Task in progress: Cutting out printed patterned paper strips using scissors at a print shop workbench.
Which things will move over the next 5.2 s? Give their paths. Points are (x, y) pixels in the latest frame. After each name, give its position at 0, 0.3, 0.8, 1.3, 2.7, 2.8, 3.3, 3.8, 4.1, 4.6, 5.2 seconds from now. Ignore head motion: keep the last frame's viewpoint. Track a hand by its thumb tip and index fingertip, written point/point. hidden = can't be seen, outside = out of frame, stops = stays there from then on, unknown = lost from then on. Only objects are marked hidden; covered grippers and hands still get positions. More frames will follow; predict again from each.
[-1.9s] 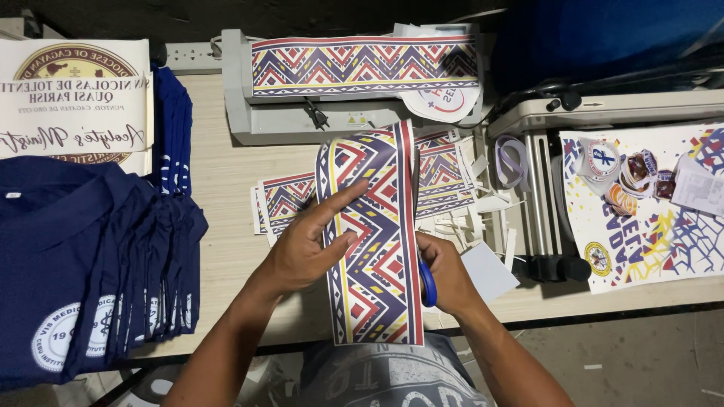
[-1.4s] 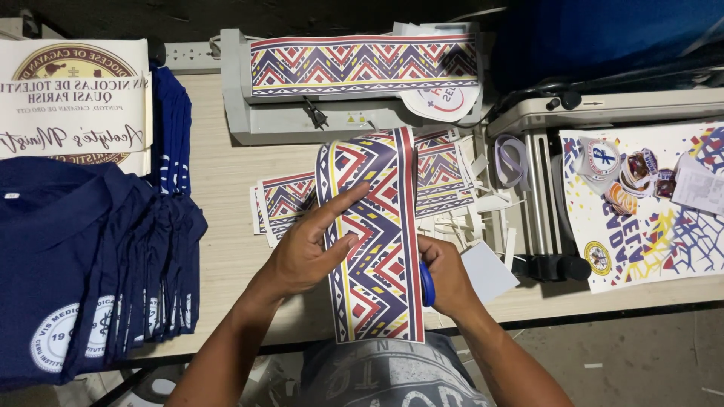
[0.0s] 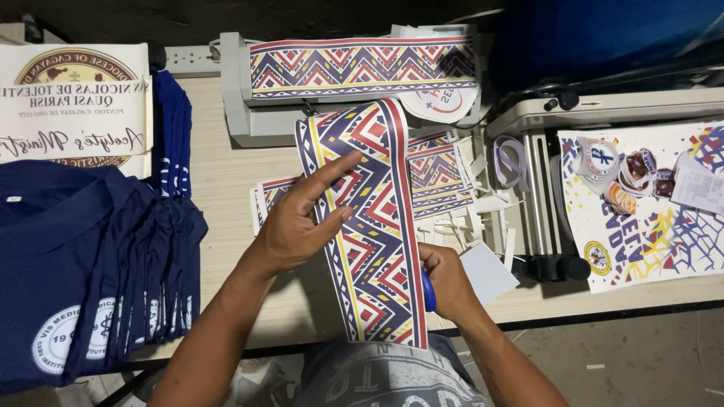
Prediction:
blue-handled scissors: (421, 254) (424, 249) (421, 249) (422, 243) (422, 235) (425, 232) (423, 198) (422, 218) (416, 232) stops
zigzag patterned paper strip: (368, 215) (372, 226) (370, 223) (375, 232) (379, 240) (380, 236) (373, 192) (358, 161) (361, 197) (358, 182) (357, 182)
left hand: (350, 212)/(353, 159) (354, 223)/(362, 168) (353, 222)/(360, 167) (357, 232)/(367, 179) (361, 247)/(371, 197) (364, 247)/(374, 200) (350, 170)/(352, 148) (356, 213)/(353, 162) (354, 211)/(351, 158) (351, 218)/(348, 162) (352, 220)/(350, 166)
right hand: (393, 273)/(388, 258) (394, 268)/(389, 250) (393, 268)/(388, 246) (395, 263)/(390, 241) (390, 263)/(385, 241) (392, 262)/(386, 242) (401, 236)/(393, 214) (396, 265)/(390, 234) (390, 282)/(385, 250) (386, 280)/(382, 245) (387, 284)/(384, 252)

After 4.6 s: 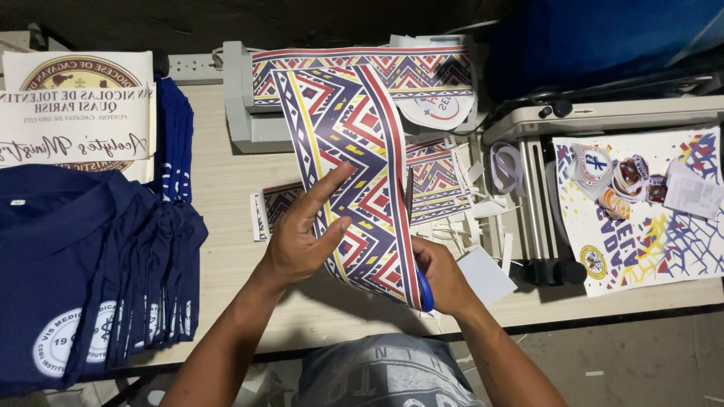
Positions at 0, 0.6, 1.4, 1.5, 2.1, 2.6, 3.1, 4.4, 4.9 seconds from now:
zigzag patterned paper strip: (356, 187) (355, 187) (359, 190) (359, 190) (357, 187) (367, 198) (368, 197) (367, 217) (372, 221)
left hand: (350, 222)/(347, 168) (350, 224)/(348, 171) (354, 229)/(354, 175) (355, 229)/(354, 177) (353, 228)/(352, 175) (360, 242)/(363, 189) (361, 244)/(364, 190) (356, 224)/(364, 179) (360, 232)/(370, 188)

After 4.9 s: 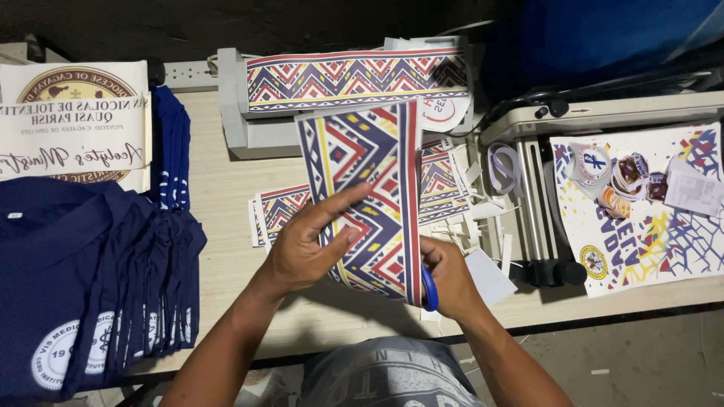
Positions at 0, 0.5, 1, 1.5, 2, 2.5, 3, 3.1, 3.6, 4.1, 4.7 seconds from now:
blue-handled scissors: (421, 235) (423, 232) (424, 231) (427, 223) (431, 219) (431, 219) (429, 229) (425, 232) (477, 196) (490, 120) (479, 47)
zigzag patterned paper strip: (369, 224) (371, 228) (371, 227) (377, 234) (380, 236) (380, 236) (304, 185) (280, 184) (298, 193) (332, 156) (343, 86)
left hand: (357, 235)/(366, 191) (359, 241)/(368, 197) (359, 242)/(368, 197) (366, 248)/(376, 208) (367, 254)/(379, 215) (367, 254)/(379, 214) (306, 199)/(276, 150) (270, 187)/(232, 138) (246, 200)/(213, 165) (267, 195)/(257, 167) (273, 127)/(263, 104)
right hand: (389, 280)/(387, 250) (391, 272)/(389, 247) (391, 272)/(389, 246) (393, 265)/(391, 239) (399, 259)/(396, 233) (396, 267)/(395, 236) (408, 282)/(405, 262) (405, 283)/(408, 268) (440, 232)/(442, 225) (464, 147)/(471, 148) (463, 76)/(478, 78)

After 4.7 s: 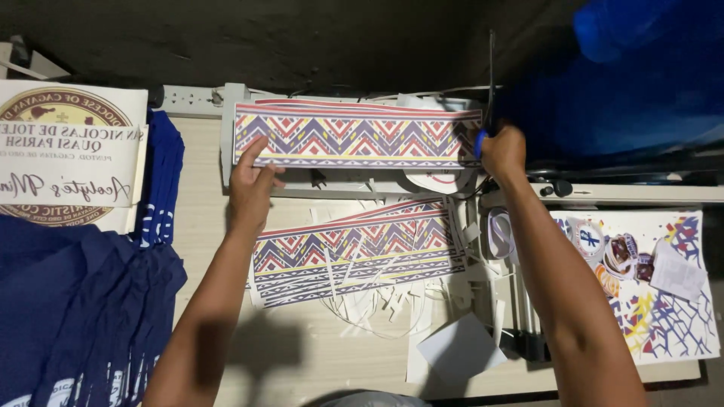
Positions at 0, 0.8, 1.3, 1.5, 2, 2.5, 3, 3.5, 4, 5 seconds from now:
blue-handled scissors: (489, 107) (451, 217) (384, 276) (387, 283) (386, 284) (388, 286) (387, 287) (381, 286) (384, 282) (384, 275)
left hand: (275, 166)/(266, 139) (307, 267)/(308, 251) (323, 293)/(316, 270) (322, 294)/(314, 270) (321, 295)/(313, 271) (321, 295)/(314, 270) (321, 296)/(313, 271) (317, 297)/(311, 272) (317, 294)/(310, 270) (271, 249)/(242, 227)
right hand: (471, 133)/(483, 136) (433, 236)/(449, 219) (395, 306)/(404, 282) (397, 308)/(405, 274) (400, 307)/(405, 272) (399, 308)/(403, 278) (396, 311)/(401, 277) stops

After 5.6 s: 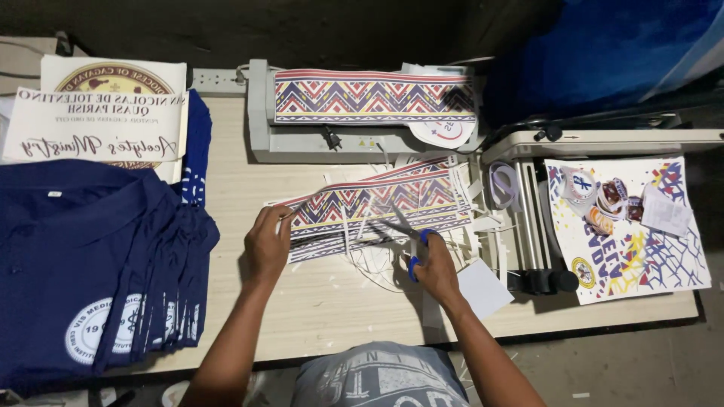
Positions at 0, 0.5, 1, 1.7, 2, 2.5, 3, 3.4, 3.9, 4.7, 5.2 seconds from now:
blue-handled scissors: (411, 234) (449, 216) (469, 199) (418, 214) (434, 203) (422, 192) (389, 256) (378, 255) (381, 250) (383, 245) (389, 240)
zigzag patterned paper strip: (368, 200) (339, 192) (308, 192) (324, 215) (315, 215) (330, 226) (310, 195) (304, 193) (309, 199) (312, 197) (322, 205)
left hand: (287, 218)/(286, 211) (212, 219)/(221, 210) (181, 176)/(170, 168) (372, 238)/(375, 236) (374, 246)/(371, 237) (383, 249)/(381, 239) (357, 203)/(352, 198) (350, 201)/(347, 195) (358, 207)/(354, 201) (360, 208)/(356, 201) (369, 219)/(364, 213)
right hand: (408, 257)/(423, 235) (424, 229)/(440, 220) (442, 218)/(443, 216) (398, 238)/(404, 239) (408, 221)/(412, 214) (398, 217)/(404, 218) (373, 290)/(375, 280) (364, 293)/(368, 285) (367, 285)/(368, 278) (371, 281)/(372, 285) (371, 274)/(376, 279)

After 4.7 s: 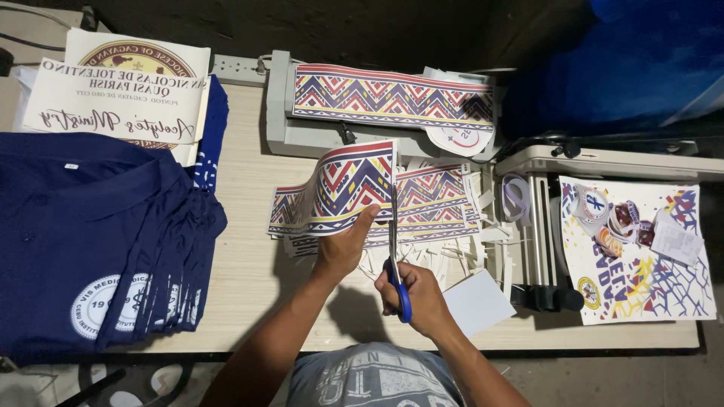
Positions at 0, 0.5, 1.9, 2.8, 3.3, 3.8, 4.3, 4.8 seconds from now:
blue-handled scissors: (394, 249) (401, 245) (408, 240) (447, 225) (473, 196) (514, 184) (448, 226) (464, 204)
zigzag patterned paper strip: (328, 194) (337, 204) (344, 210) (368, 227) (414, 263) (395, 208) (374, 211) (359, 194)
left hand: (376, 210)/(372, 203) (383, 222)/(378, 215) (391, 234)/(388, 228) (393, 277)/(396, 264) (378, 331)/(389, 321) (307, 276)/(312, 273) (305, 229)/(323, 216) (247, 169)/(276, 138)
right hand: (378, 284)/(379, 289) (380, 278)/(384, 283) (387, 270)/(390, 275) (453, 235)/(415, 231) (449, 210)/(439, 209) (482, 191)/(478, 194) (411, 251)/(436, 218) (423, 233)/(432, 222)

